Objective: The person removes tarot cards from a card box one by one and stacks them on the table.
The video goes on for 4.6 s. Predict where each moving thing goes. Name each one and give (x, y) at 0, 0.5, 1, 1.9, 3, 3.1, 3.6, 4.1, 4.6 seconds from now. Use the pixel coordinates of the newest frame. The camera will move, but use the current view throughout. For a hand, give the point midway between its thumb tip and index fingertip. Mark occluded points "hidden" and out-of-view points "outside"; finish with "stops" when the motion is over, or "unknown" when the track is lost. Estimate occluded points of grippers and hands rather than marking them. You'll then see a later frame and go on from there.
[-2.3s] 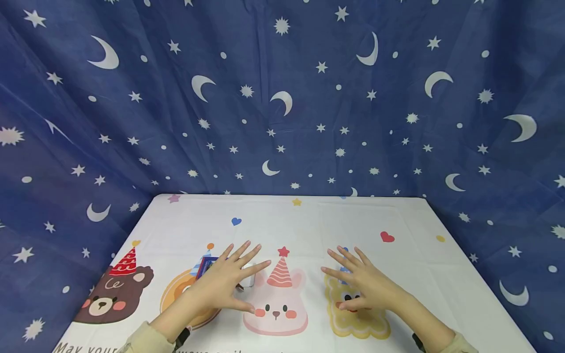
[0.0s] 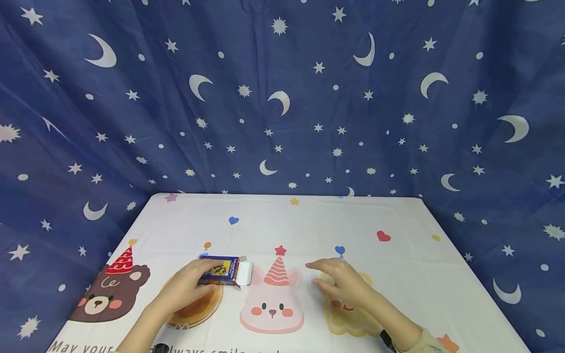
blue tarot card box: (221, 270) (221, 270) (219, 271) (221, 266) (226, 257) (227, 256) (230, 253) (233, 253) (234, 249)
left hand: (219, 274) (215, 270) (216, 270) (216, 266) (221, 258) (222, 258) (225, 256) (229, 253) (232, 250)
right hand: (309, 273) (304, 273) (295, 272) (285, 273) (278, 261) (276, 260) (270, 255) (268, 249) (266, 246)

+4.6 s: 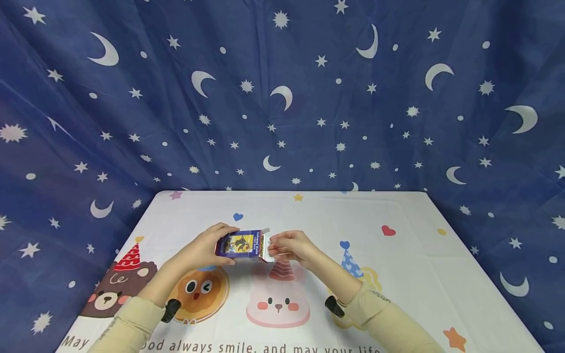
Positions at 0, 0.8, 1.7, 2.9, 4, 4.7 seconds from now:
blue tarot card box: (241, 244) (246, 240) (244, 238) (239, 237) (217, 237) (218, 240)
yellow tarot card with robed figure: hidden hidden (273, 239) (276, 235) (282, 248) (299, 267)
left hand: (237, 246) (242, 242) (242, 240) (235, 238) (212, 239) (215, 243)
right hand: (271, 242) (268, 242) (275, 241) (280, 243) (296, 245) (305, 249)

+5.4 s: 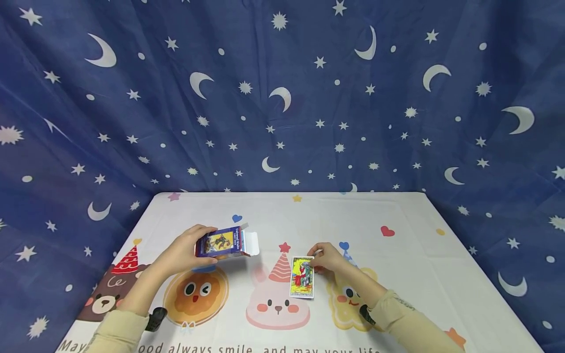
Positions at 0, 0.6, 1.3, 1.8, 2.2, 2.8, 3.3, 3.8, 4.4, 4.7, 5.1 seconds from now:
blue tarot card box: (221, 242) (220, 243) (221, 244) (222, 245) (224, 246) (228, 246) (236, 244) (238, 248) (242, 247) (245, 247) (248, 246)
left hand: (216, 245) (216, 246) (217, 246) (218, 247) (220, 247) (225, 248) (232, 247) (235, 250) (238, 249) (241, 247) (243, 247)
right hand: (308, 260) (305, 259) (305, 260) (305, 260) (308, 256) (296, 248) (283, 245) (275, 245) (272, 246) stops

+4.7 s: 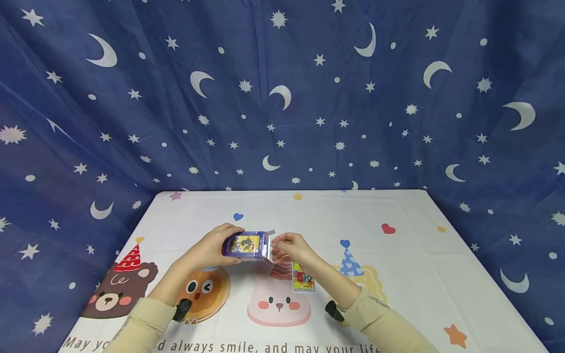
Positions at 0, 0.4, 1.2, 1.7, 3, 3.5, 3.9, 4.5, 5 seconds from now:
blue tarot card box: (246, 245) (248, 244) (246, 243) (242, 242) (229, 242) stops
tarot card with red figure and wands: hidden hidden (272, 245) (274, 244) (282, 238) (298, 249) (311, 256) stops
left hand: (242, 245) (244, 245) (242, 245) (239, 243) (226, 243) stops
right hand: (272, 245) (270, 246) (273, 247) (278, 245) (297, 230) (304, 232) (310, 236) (311, 237) (316, 241)

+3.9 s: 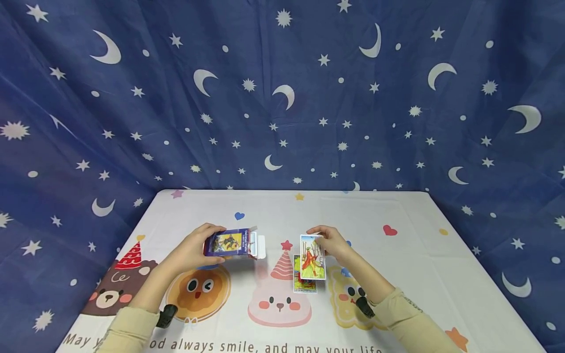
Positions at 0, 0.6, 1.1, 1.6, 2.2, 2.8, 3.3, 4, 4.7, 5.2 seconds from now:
tarot card with red figure and wands: (313, 257) (312, 256) (313, 253) (313, 258) (308, 268) (305, 269) (305, 271) stops
right hand: (311, 237) (313, 237) (317, 242) (317, 245) (312, 255) (311, 258) (310, 258) (309, 259) (311, 256) (306, 249)

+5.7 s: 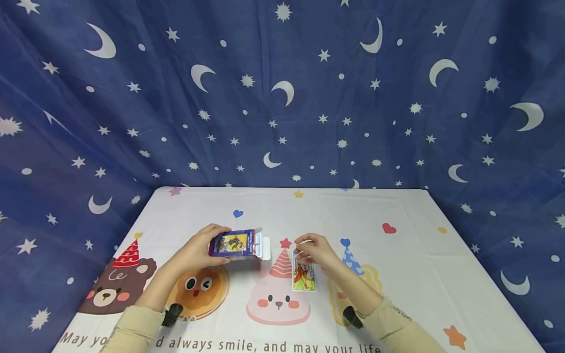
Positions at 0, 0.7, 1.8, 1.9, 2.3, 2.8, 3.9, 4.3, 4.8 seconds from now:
tarot card with red rider: hidden hidden (264, 246) (264, 246) (264, 245) (266, 246) (270, 243) (274, 241) (282, 241)
right hand: (296, 244) (281, 243) (269, 243) (268, 243) (265, 245) (265, 247) (272, 248) (283, 243) (293, 238)

